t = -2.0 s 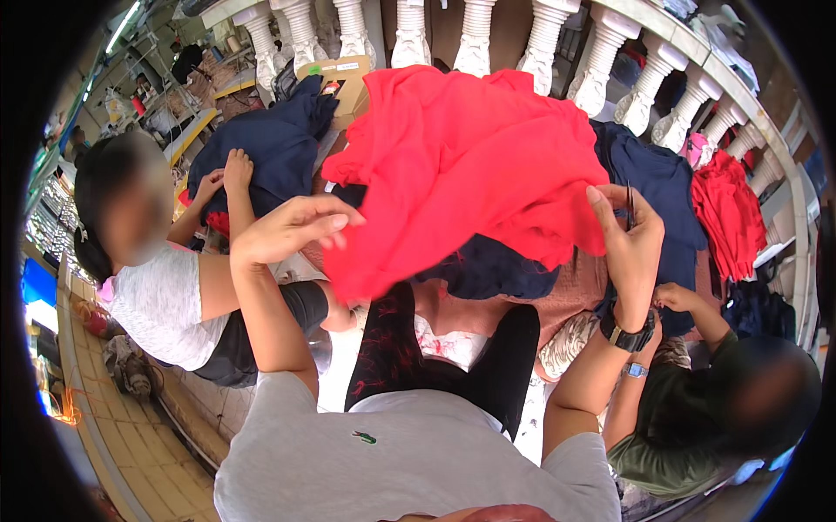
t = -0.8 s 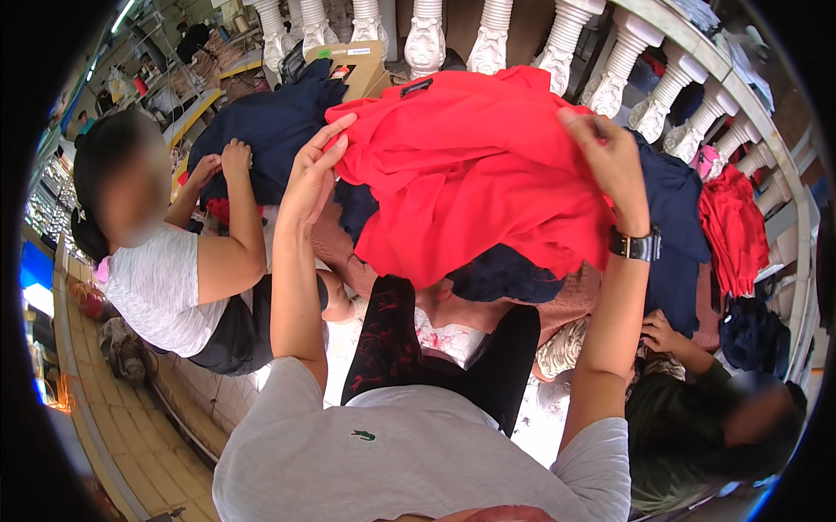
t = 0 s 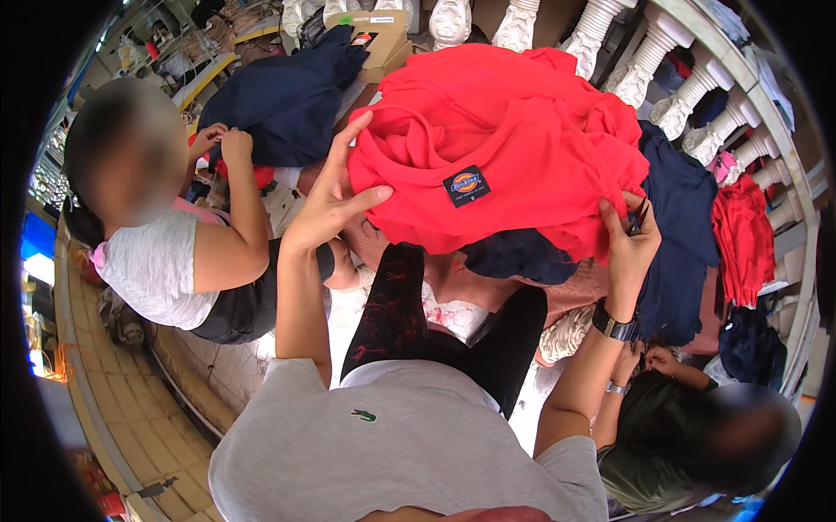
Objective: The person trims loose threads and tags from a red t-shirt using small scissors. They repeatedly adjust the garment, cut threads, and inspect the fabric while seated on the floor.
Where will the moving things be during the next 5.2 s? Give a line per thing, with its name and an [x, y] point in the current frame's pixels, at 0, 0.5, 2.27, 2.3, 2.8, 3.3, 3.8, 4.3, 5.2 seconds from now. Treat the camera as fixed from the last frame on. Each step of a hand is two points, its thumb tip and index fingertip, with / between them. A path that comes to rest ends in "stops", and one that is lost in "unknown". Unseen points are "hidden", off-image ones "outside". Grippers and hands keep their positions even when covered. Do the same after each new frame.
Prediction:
red t-shirt: [494, 159] [503, 155] [512, 240] [514, 226] [507, 166] [517, 181] [516, 176] [516, 179] [506, 149]
small dark thread scissors: [637, 219] hidden [686, 264] [683, 250] [594, 311] [580, 329] [559, 323] [579, 313] [508, 244]
left hand: [388, 185]/[375, 112] [419, 217]/[388, 117] unknown
right hand: [603, 204]/[613, 201] [595, 211]/[640, 201] [657, 227]/[649, 225] [663, 213]/[652, 218] [587, 289]/[597, 279] [540, 312]/[564, 292] [532, 302]/[548, 287] [556, 293]/[563, 285] [483, 240]/[504, 218]

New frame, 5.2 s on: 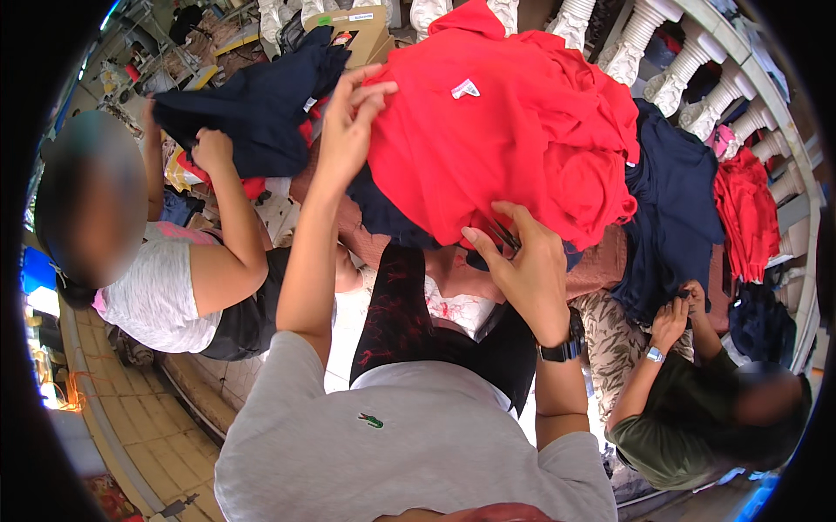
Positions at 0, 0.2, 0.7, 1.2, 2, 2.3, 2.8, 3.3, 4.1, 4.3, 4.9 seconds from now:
small dark thread scissors: [507, 238] [486, 195] [474, 189] [483, 197] [448, 217] [460, 198] [429, 214] [434, 206] [485, 223] [486, 224] [433, 215]
left hand: [379, 93]/[380, 70] [430, 122]/[412, 93] [433, 125]/[429, 108] [422, 140]/[423, 126] [421, 164]/[417, 159] [416, 164]/[414, 161] [409, 171]/[408, 168] [420, 183]/[418, 182] [432, 182]/[413, 156] [424, 177]/[418, 166] [415, 182]/[417, 184]
right hand: [480, 235]/[501, 211] [448, 187]/[463, 162] [443, 176]/[448, 161] [453, 186]/[462, 169] [427, 208]/[422, 199] [445, 183]/[426, 188] [443, 188]/[413, 226] [445, 180]/[425, 221] [455, 206]/[479, 190] [457, 206]/[479, 192] [441, 190]/[425, 230]

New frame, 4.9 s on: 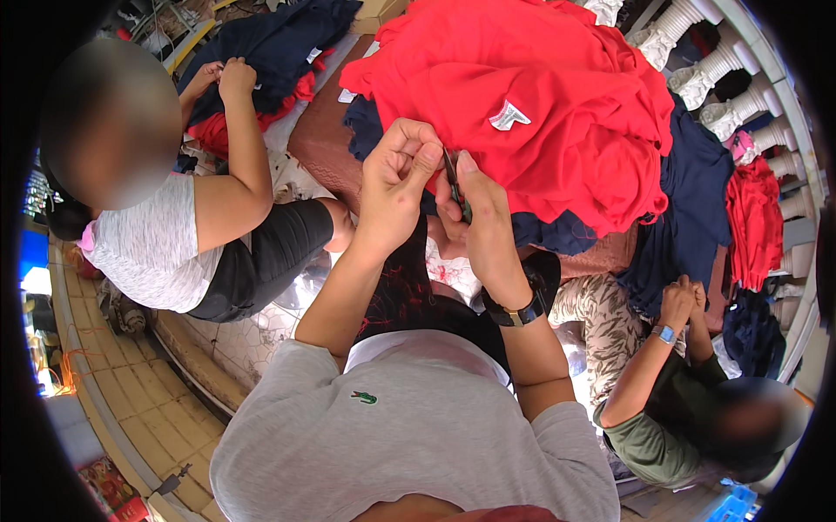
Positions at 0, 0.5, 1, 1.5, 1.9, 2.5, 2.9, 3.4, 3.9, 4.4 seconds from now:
small dark thread scissors: [456, 184] [460, 180] [521, 179] [532, 182] [479, 209] [472, 201] [479, 220] [512, 211] [520, 220] [519, 210]
left hand: [438, 145]/[439, 147] [443, 151]/[440, 151] [452, 158]/[431, 135] [470, 165]/[468, 156] [445, 155]/[443, 153] [455, 165]/[451, 165] [437, 158]/[436, 154] [435, 158]/[423, 144] [446, 178]/[434, 154] [467, 152]/[461, 127]
right hand: [467, 157]/[444, 199] [467, 149]/[455, 203] [478, 151]/[488, 138] [492, 157]/[485, 164] [497, 176]/[459, 207] [482, 168]/[454, 208] [475, 192]/[468, 225] [482, 182]/[512, 167] [492, 195]/[513, 178] [495, 191]/[525, 164]

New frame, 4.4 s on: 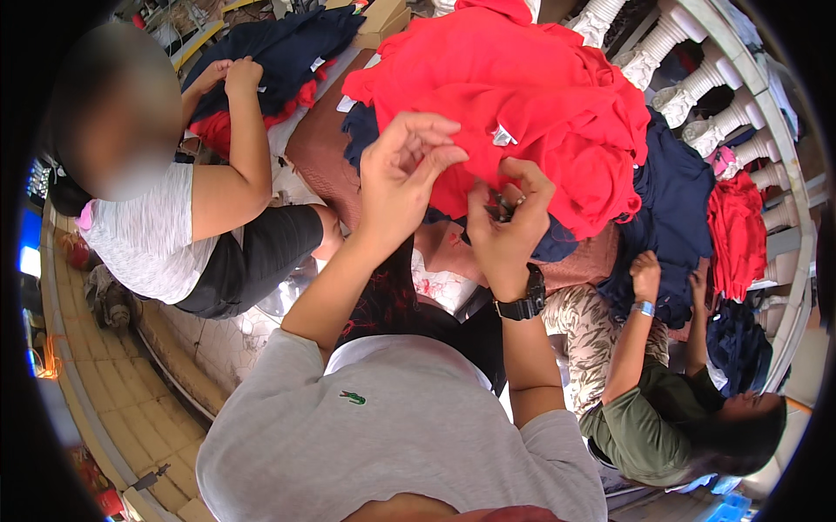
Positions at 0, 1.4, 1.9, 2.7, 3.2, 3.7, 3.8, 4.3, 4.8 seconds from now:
red t-shirt: [503, 124] [528, 123] [530, 123] [535, 121] [531, 120] stops
small dark thread scissors: [502, 205] [639, 194] [639, 213] [572, 219] [580, 217] [591, 213] [592, 212] [592, 206] [606, 186]
left hand: [456, 148]/[451, 126] [576, 157]/[576, 148] [583, 148]/[579, 151] [577, 160]/[578, 160] [564, 163]/[564, 155] [568, 148]/[564, 142] [566, 146]/[562, 141] [575, 145]/[571, 146] [581, 138]/[576, 145]
right hand: [480, 188]/[507, 162] [624, 169]/[616, 168] [625, 184]/[617, 178] [592, 196]/[557, 206] [598, 191]/[573, 206] [618, 192]/[579, 183] [618, 190]/[581, 182] [607, 186]/[590, 176] [594, 172]/[603, 171]

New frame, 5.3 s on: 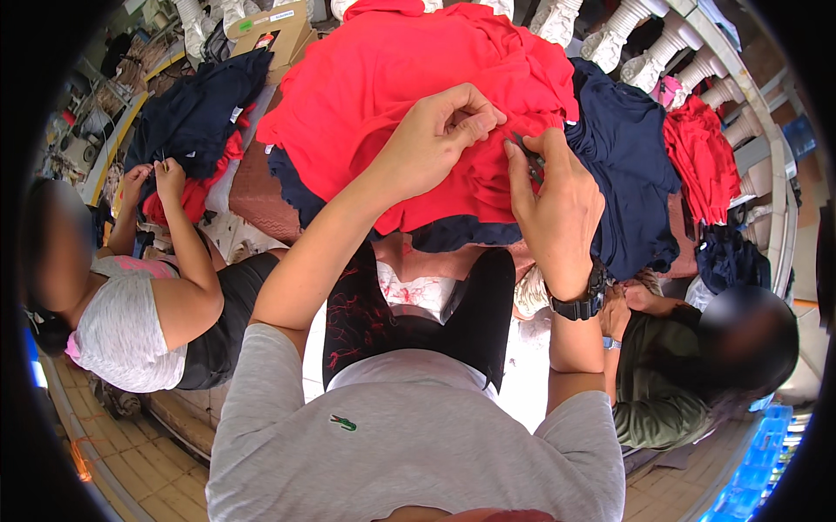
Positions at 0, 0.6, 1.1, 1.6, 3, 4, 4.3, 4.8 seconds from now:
red t-shirt: [426, 115] [429, 116] [428, 118] [426, 117] [441, 118] [403, 131] [439, 99] [438, 119]
small dark thread scissors: [533, 159] [554, 153] [535, 152] [560, 147] [567, 154] [474, 11] outside [630, 68]
left hand: [491, 118]/[489, 127] [487, 136]/[478, 134] [484, 112]/[489, 112] [475, 112]/[481, 106] [494, 186]/[494, 168] outside [354, 87]/[344, 58] [333, 145]/[345, 124]
right hand: [515, 148]/[538, 152] [516, 151]/[539, 123] [523, 146]/[531, 136] [530, 126]/[540, 117] [551, 145]/[545, 164] [432, 32]/[458, 10] outside [606, 60]/[618, 57]

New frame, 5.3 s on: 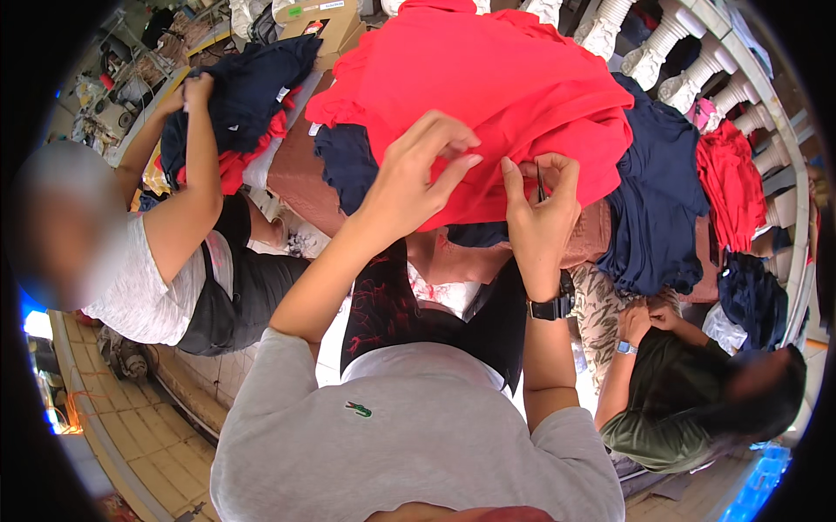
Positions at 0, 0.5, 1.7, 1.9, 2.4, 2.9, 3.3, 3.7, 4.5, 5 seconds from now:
small dark thread scissors: [541, 187] [512, 195] [537, 207] [519, 196] [522, 210] [523, 214] [530, 217] [518, 222] [514, 230] [533, 227]
left hand: [473, 166]/[471, 145] [475, 132]/[475, 127] [464, 176]/[461, 167] [482, 168]/[473, 151] [476, 162]/[471, 157] [487, 167]/[483, 166] [474, 157]/[476, 164] [466, 163]/[470, 170] [464, 165]/[466, 171] [464, 177]/[456, 173]
right hand: [514, 163]/[541, 164] [486, 173]/[492, 165] [510, 181]/[519, 201] [496, 169]/[504, 195] [503, 186]/[504, 203] [502, 192]/[495, 194] [510, 197]/[506, 203] [495, 199]/[499, 210] [481, 211]/[482, 218] [500, 208]/[515, 205]

